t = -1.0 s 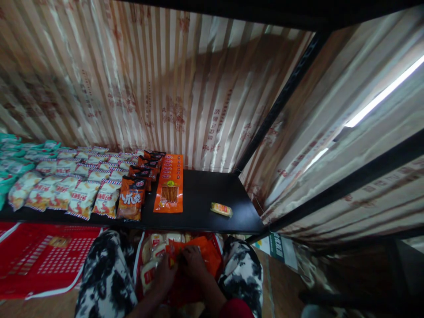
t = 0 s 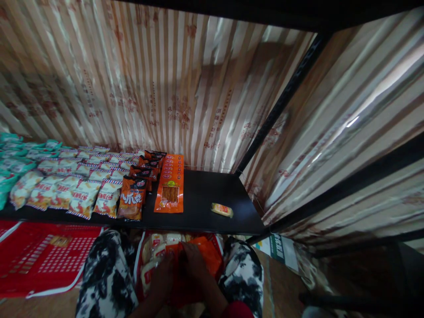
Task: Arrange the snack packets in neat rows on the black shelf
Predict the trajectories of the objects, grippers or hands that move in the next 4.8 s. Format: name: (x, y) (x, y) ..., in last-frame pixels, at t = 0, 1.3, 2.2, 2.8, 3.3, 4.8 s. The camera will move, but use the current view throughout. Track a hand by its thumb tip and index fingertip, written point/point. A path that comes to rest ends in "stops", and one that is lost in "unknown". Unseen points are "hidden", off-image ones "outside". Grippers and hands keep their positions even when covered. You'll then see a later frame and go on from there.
orange spicy-strip snack packet: (182, 266) (185, 260) (185, 247) (184, 245) (182, 241) (179, 233)
left hand: (170, 264)/(175, 256) (167, 250)/(174, 247) (170, 235)/(170, 234) (175, 239)/(176, 242) (171, 234)/(173, 240) (166, 231)/(164, 223)
right hand: (186, 261)/(180, 243) (189, 246)/(189, 248) (195, 234)/(191, 244) (194, 232)/(190, 241) (192, 230)/(188, 239) (181, 250)/(182, 240)

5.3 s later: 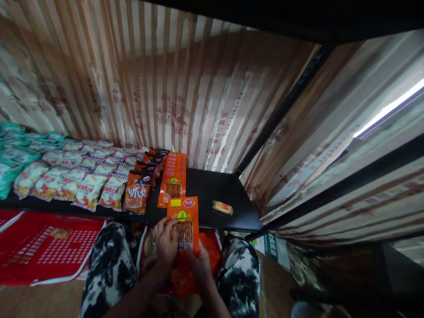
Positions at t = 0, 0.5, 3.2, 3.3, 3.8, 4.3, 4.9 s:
orange spicy-strip snack packet: (184, 228) (187, 225) (177, 233) (177, 233) (174, 222) (174, 214) (173, 206)
left hand: (172, 229)/(177, 222) (179, 224)/(182, 218) (174, 224)/(176, 227) (174, 223)/(176, 225) (173, 211)/(174, 216) (171, 203)/(170, 204) (163, 200)/(163, 191)
right hand: (185, 243)/(185, 233) (183, 245)/(185, 227) (190, 223)/(191, 223) (190, 222)/(190, 222) (188, 218)/(186, 222) (187, 209)/(191, 203) (185, 199)/(188, 193)

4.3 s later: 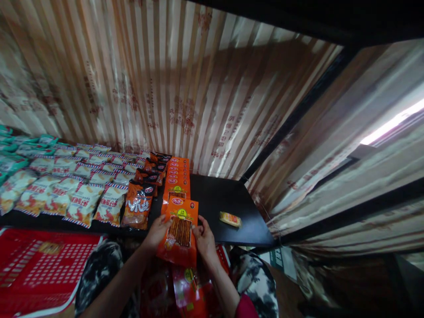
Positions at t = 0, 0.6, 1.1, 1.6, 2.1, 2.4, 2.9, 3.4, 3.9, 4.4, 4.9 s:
orange spicy-strip snack packet: (179, 231) (178, 219) (178, 211) (179, 209) (179, 208) (180, 207) (181, 210) stops
left hand: (177, 218)/(174, 218) (167, 213)/(166, 202) (165, 208)/(168, 199) (167, 205)/(168, 199) (169, 207)/(168, 200) (177, 207)/(179, 199) (182, 198)/(182, 191) stops
right hand: (194, 225)/(197, 216) (191, 212)/(193, 205) (189, 205)/(190, 199) (190, 202)/(191, 196) stops

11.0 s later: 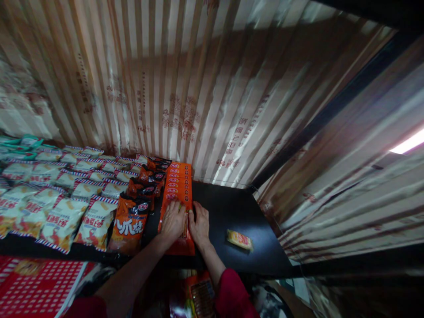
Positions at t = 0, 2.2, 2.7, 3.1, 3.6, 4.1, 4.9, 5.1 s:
orange spicy-strip snack packet: (201, 299) outside outside outside (186, 317) outside outside outside
left hand: (184, 212)/(185, 207) outside/(183, 305) outside/(184, 311) unknown
right hand: (192, 211)/(192, 202) (188, 314)/(184, 301) (187, 312)/(186, 303) (188, 307)/(186, 302) (189, 303)/(187, 302) (192, 301)/(186, 294) (199, 301)/(197, 284) (198, 303)/(195, 295)

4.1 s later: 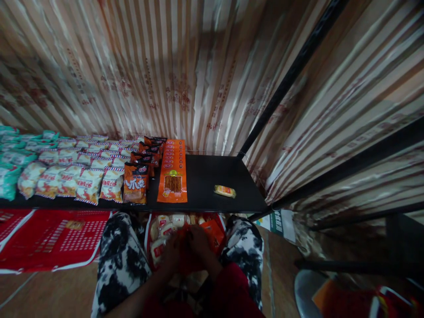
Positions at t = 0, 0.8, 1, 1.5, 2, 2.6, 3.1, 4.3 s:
orange spicy-strip snack packet: (187, 246) (190, 245) (191, 244) (188, 241) (189, 239) (190, 234) (191, 229) (186, 216)
left hand: (177, 241)/(181, 234) (176, 235)/(182, 232) (175, 232)/(181, 228) (172, 225)/(179, 219) (175, 212)/(177, 216) (181, 216)/(182, 222) (182, 220)/(183, 223) (177, 208)/(179, 212)
right hand: (191, 233)/(187, 230) (195, 230)/(193, 222) (193, 231)/(191, 227) (191, 231)/(187, 232) (195, 227)/(190, 226) (197, 221)/(191, 219) (196, 217)/(193, 218) (192, 227)/(188, 221)

